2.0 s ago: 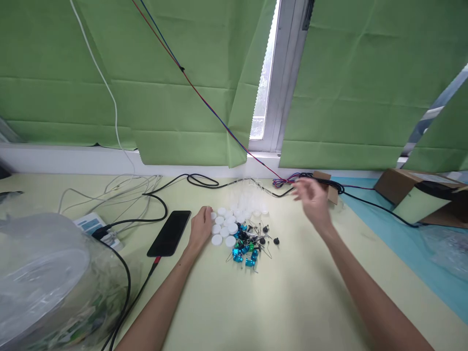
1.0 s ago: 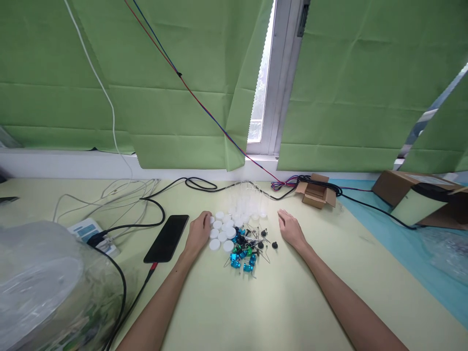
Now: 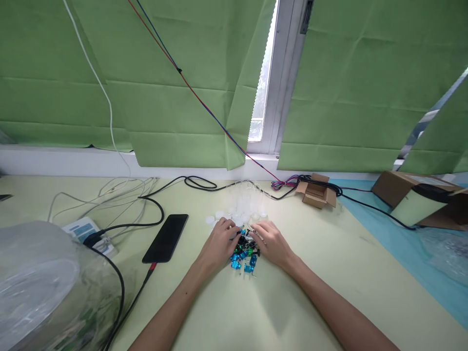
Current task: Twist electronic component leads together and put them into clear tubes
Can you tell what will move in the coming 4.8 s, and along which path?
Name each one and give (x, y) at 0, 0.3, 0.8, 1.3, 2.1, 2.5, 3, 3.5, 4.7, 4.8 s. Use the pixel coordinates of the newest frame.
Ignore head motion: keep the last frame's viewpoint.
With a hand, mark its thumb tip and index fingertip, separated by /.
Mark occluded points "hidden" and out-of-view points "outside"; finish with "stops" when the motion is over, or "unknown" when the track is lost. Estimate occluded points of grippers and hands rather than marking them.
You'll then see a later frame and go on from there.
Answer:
left hand: (240, 234)/(244, 234) (240, 235)/(244, 235) (237, 242)/(237, 246) (232, 246)/(237, 252) (236, 238)/(238, 243) (242, 233)/(243, 240) (237, 243)/(242, 244) (235, 242)/(243, 247) (235, 219)/(239, 218) (234, 219)/(238, 220)
right hand: (252, 234)/(248, 229) (249, 237)/(243, 234) (251, 235)/(244, 235) (252, 236)/(245, 237) (248, 239)/(243, 236) (247, 239)/(243, 241) (255, 231)/(253, 237) (253, 233)/(252, 238) (249, 239)/(246, 242) (243, 248)/(240, 248)

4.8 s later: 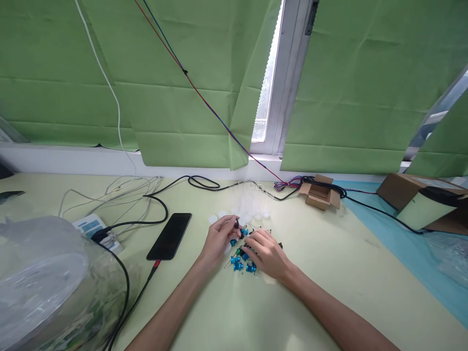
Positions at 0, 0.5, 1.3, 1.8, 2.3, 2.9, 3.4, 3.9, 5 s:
right hand: (245, 247)/(243, 248) (238, 258)/(235, 257) (242, 254)/(237, 252) (240, 254)/(238, 252) (271, 221)/(267, 221) (271, 229)/(270, 234) (273, 229)/(271, 235) (271, 225)/(269, 231) (271, 228)/(270, 230)

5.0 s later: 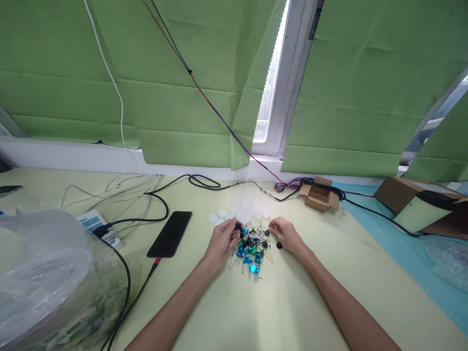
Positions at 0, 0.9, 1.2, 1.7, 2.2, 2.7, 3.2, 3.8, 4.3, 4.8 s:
small black electronic component: (238, 226) (241, 227) (243, 228) (246, 231) (247, 232) (246, 232) (246, 232) (246, 232) (252, 235) (254, 237)
thin component with long wire leads: (266, 227) (264, 216) (257, 223) (257, 223) (257, 223) (257, 223) (257, 222) (256, 223) (257, 228) (258, 227)
left hand: (238, 217)/(241, 227) (241, 221)/(241, 226) (244, 222)/(242, 229) (246, 224)/(246, 229) (248, 225)/(248, 232) (249, 226)/(247, 231) (248, 225)/(247, 230) (247, 226)/(245, 230) (254, 232)/(258, 235) (258, 241)/(261, 236)
right hand: (270, 228)/(270, 230) (274, 220)/(272, 224) (266, 230)/(263, 231) (268, 228)/(264, 230) (268, 228)/(264, 231) (268, 228)/(265, 230) (267, 229)/(264, 231) (265, 229)/(262, 233) (266, 229)/(261, 233) (265, 228)/(259, 230)

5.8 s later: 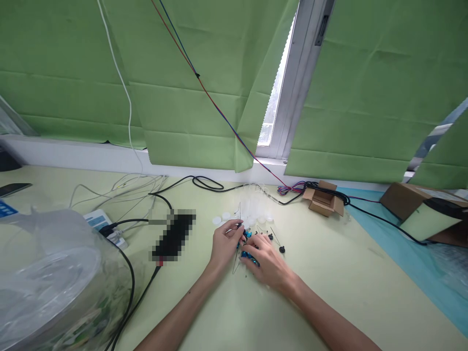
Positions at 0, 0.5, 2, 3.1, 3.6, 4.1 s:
small black electronic component: (239, 225) (239, 225) (245, 228) (257, 236) stops
thin component with long wire leads: (240, 218) (240, 218) (245, 221) (257, 233) stops
left hand: (247, 226)/(245, 223) (247, 226)/(246, 223) (251, 230)/(250, 227) (262, 236)/(262, 247) stops
right hand: (244, 256)/(243, 256) (244, 278)/(251, 279) (247, 268)/(249, 275) (261, 238)/(263, 249) stops

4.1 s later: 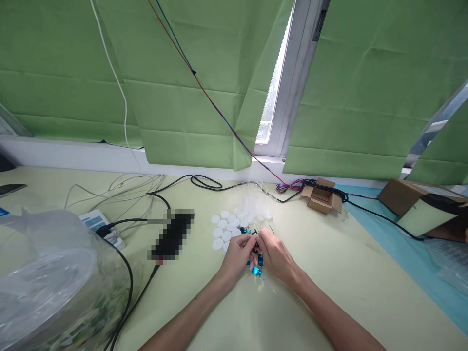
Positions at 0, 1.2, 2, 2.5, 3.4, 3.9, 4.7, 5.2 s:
small black electronic component: (254, 234) (243, 230) stops
thin component with long wire leads: (255, 230) (244, 221) stops
left hand: (261, 236)/(260, 247) (247, 223)/(248, 230) (244, 222)/(244, 229) (244, 222)/(245, 229) stops
right hand: (260, 238)/(262, 249) (266, 234)/(265, 240) (252, 253)/(251, 254) (257, 250)/(256, 252) (272, 276)/(275, 278) (272, 272)/(272, 278) (270, 266)/(271, 268) (268, 262)/(266, 267)

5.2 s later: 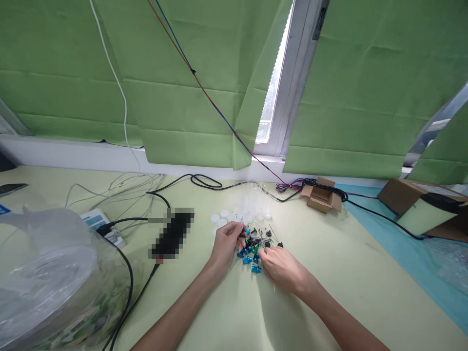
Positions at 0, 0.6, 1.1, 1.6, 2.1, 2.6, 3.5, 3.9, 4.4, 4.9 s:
right hand: (267, 261)/(266, 265) (266, 244)/(270, 255) (264, 235)/(266, 243) (262, 237)/(263, 245) (262, 237)/(262, 245) (261, 238)/(263, 246) (260, 236)/(253, 232) (259, 237)/(252, 236) (256, 242)/(252, 239) (257, 241)/(253, 238)

